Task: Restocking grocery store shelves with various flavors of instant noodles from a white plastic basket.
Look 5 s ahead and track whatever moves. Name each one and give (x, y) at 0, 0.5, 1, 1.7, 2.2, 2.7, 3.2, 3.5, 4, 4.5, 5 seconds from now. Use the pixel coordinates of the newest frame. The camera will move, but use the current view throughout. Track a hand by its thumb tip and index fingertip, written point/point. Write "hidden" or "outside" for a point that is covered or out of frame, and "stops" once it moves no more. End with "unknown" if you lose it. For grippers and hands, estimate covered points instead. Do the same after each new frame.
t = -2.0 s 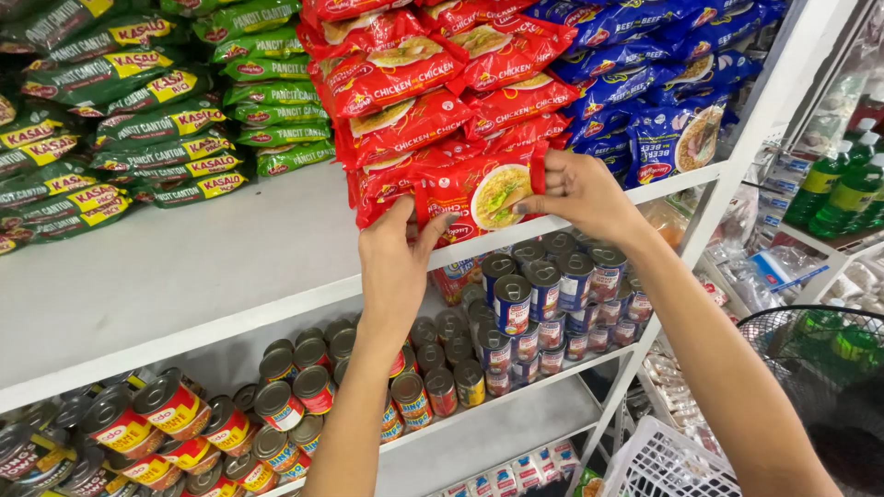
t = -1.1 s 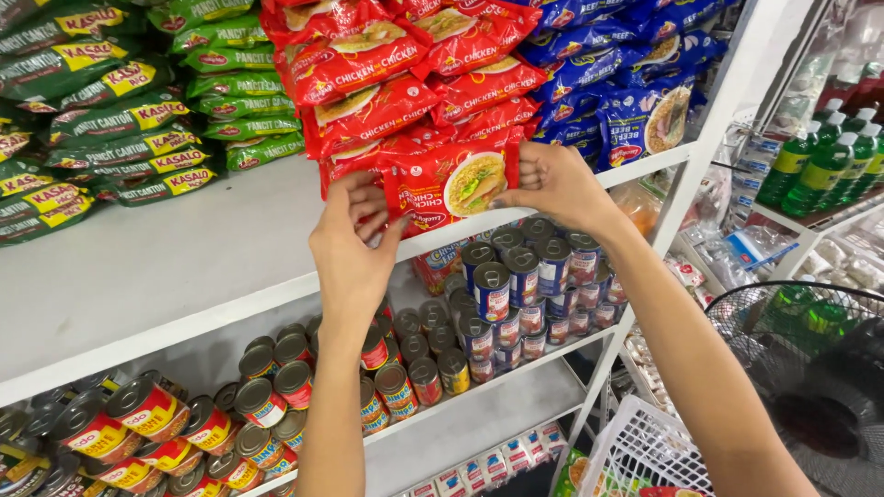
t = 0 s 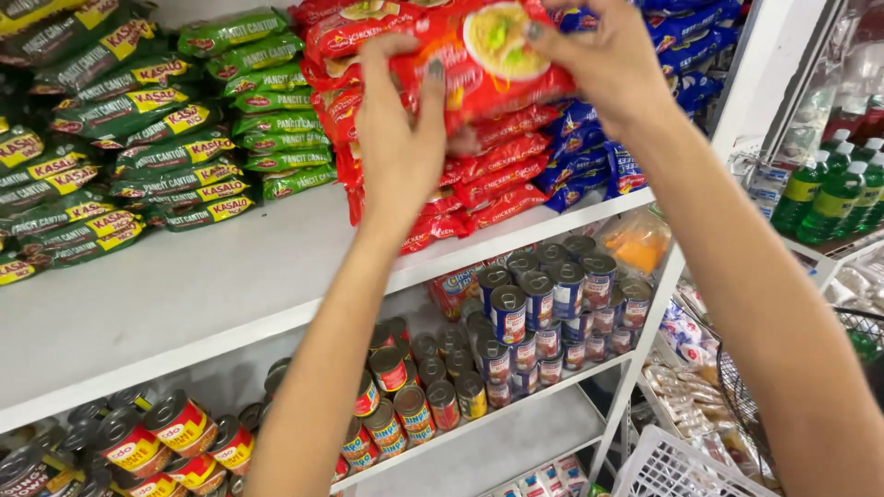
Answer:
red chicken noodle packet: (486, 58) (479, 35) (482, 39) (479, 46) (523, 105) hidden hidden hidden hidden hidden hidden
left hand: (439, 78)/(412, 42) (439, 46)/(441, 73) (469, 64)/(439, 37) (468, 77)/(439, 32) (505, 109)/(470, 56) (640, 389)/(644, 358) outside/(649, 489) outside outside (644, 483)/(642, 478) (655, 481)/(664, 488)

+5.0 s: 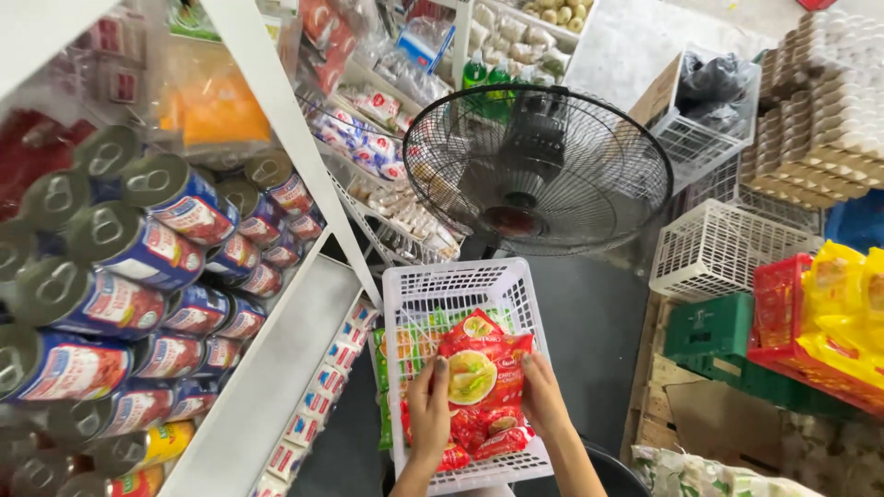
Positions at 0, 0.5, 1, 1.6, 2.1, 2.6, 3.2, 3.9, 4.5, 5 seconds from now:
red chicken noodle packet: (482, 370) (456, 364) (447, 408) (448, 398) (478, 381) (479, 381) (423, 393) (439, 473) (428, 424) (440, 447)
left hand: (442, 365)/(455, 358) (388, 390)/(398, 384) (389, 418)/(394, 429) (395, 416)/(396, 409) (376, 413)/(375, 406) (416, 429)/(409, 424) (360, 418)/(363, 417) (438, 468)/(440, 426) outside/(388, 450) outside/(395, 477)
right hand: (529, 353)/(509, 344) (503, 386)/(486, 389) (496, 415)/(483, 412) (503, 410)/(485, 398) (499, 431)/(492, 415) (507, 428)/(499, 412) (459, 447)/(451, 423) outside/(434, 464) (460, 453)/(456, 428) (452, 480)/(456, 469)

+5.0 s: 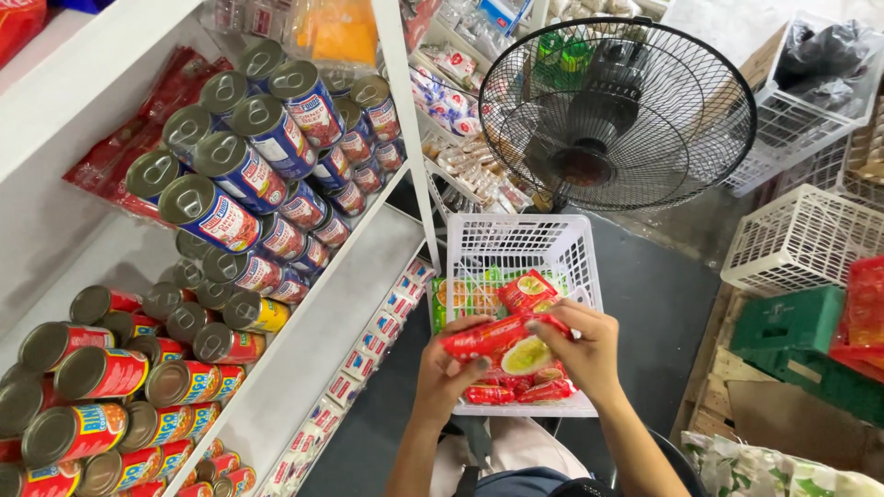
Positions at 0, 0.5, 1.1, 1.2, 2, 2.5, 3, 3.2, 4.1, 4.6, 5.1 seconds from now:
red chicken noodle packet: (506, 344) (496, 347) (535, 327) (546, 329) (476, 316) outside hidden hidden hidden hidden hidden
left hand: (488, 357)/(483, 323) (436, 315)/(450, 310) (528, 341)/(519, 319) (539, 347)/(528, 312) (456, 336)/(439, 309) outside unknown
right hand: (534, 326)/(537, 318) (527, 346)/(525, 323) (556, 341)/(558, 321) (567, 342)/(570, 322) (516, 306)/(529, 246) (175, 325)/(29, 242) unknown

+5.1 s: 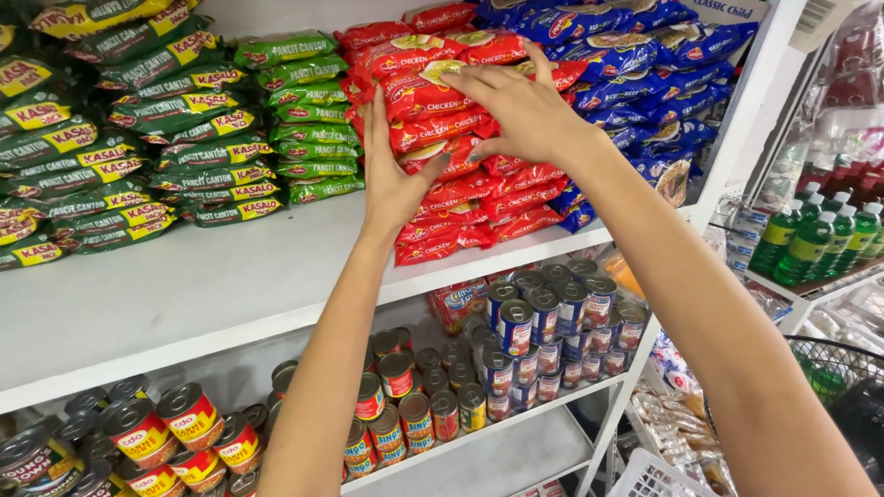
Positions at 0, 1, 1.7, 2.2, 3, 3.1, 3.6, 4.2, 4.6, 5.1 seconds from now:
red chicken noodle packet: (428, 91) (451, 63) stops
left hand: (448, 159)/(377, 84) (440, 134)/(373, 95) (645, 431)/(665, 423) outside outside outside outside/(658, 469) (677, 493)/outside (694, 458)/(711, 465) (693, 475)/(691, 469)
right hand: (476, 163)/(445, 73) (483, 151)/(481, 76) (689, 464)/(689, 437) outside outside outside outside outside outside outside

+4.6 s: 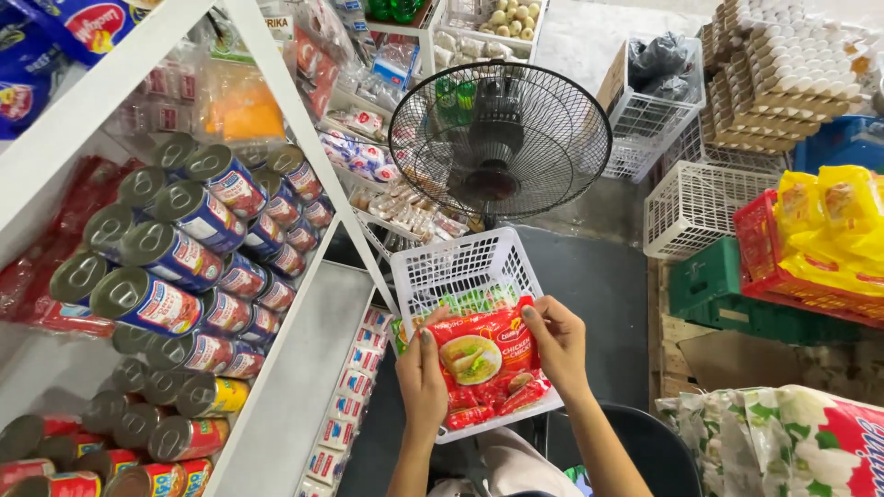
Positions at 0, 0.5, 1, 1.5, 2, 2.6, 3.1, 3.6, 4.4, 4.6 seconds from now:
red chicken noodle packet: (483, 352) (494, 352) (479, 332) (173, 312) hidden outside outside outside hidden hidden
left hand: (426, 331)/(444, 313) (434, 345)/(434, 333) (453, 367)/(440, 338) (70, 430)/(71, 387) unknown
right hand: (528, 311)/(527, 323) (549, 316)/(541, 330) (533, 313)/(521, 331) (229, 286)/(198, 228) unknown

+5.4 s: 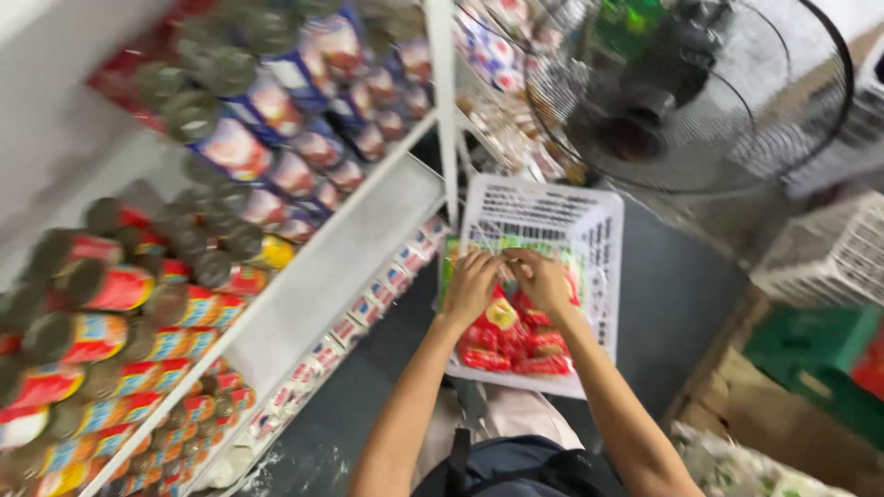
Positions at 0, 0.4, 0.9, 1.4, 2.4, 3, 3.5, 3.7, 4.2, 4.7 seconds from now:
red chicken noodle packet: (497, 315) (497, 315) (507, 296) (520, 282) (519, 289) (541, 313) (556, 317) (557, 312) (541, 301) (519, 287)
left hand: (495, 275)/(501, 256) (478, 336)/(478, 312) (501, 320)/(480, 295) (500, 299)/(489, 296) (441, 262)/(450, 259) (461, 265)/(468, 269) (518, 268)/(516, 278) (536, 280)/(522, 255) (482, 255)/(477, 238) (481, 285)/(478, 262)
right hand: (511, 263)/(505, 253) (502, 325)/(502, 309) (505, 328)/(519, 300) (528, 294)/(536, 283) (563, 266)/(559, 279) (585, 287)/(575, 289) (570, 292)/(546, 286) (574, 290)/(553, 283) (552, 300)/(560, 271) (542, 295)/(559, 249)

